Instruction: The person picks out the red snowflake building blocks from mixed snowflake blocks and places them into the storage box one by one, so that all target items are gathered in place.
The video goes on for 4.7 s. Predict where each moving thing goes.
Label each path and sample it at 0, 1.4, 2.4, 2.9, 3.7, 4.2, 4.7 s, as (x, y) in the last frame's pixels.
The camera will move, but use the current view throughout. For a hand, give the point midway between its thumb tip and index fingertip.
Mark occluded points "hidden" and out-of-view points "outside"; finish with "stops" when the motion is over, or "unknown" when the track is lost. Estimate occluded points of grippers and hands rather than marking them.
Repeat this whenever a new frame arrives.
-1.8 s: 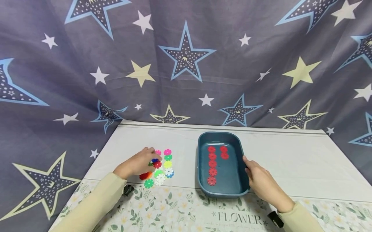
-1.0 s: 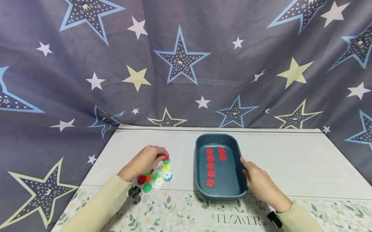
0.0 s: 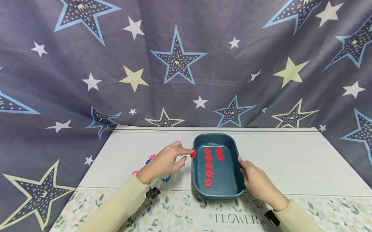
red snowflake block: (193, 153) (225, 171) (221, 164) stops
red snowflake block: (139, 180) (139, 180) (139, 180) (139, 180) (139, 177) (146, 170) (161, 161)
left hand: (187, 154) (217, 175) (200, 155) (142, 169) (138, 180) (144, 169) (159, 161)

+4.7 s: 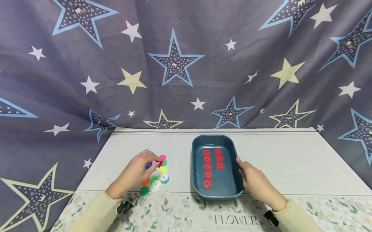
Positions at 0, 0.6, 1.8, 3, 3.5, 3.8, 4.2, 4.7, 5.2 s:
red snowflake block: (159, 163) (177, 156) (221, 175) stops
red snowflake block: (147, 172) (147, 172) (147, 172) (147, 172) (147, 172) (147, 172) (145, 171) (144, 173) (157, 157)
left hand: (158, 163) (172, 158) (211, 177) (186, 164) (154, 166) (143, 170) (144, 172) (141, 174) (158, 159)

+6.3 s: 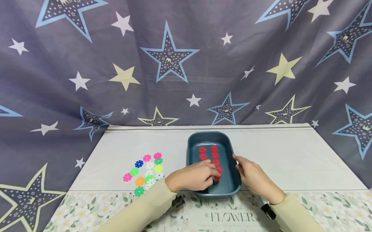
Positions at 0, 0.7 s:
red snowflake block: (217, 177) (223, 181)

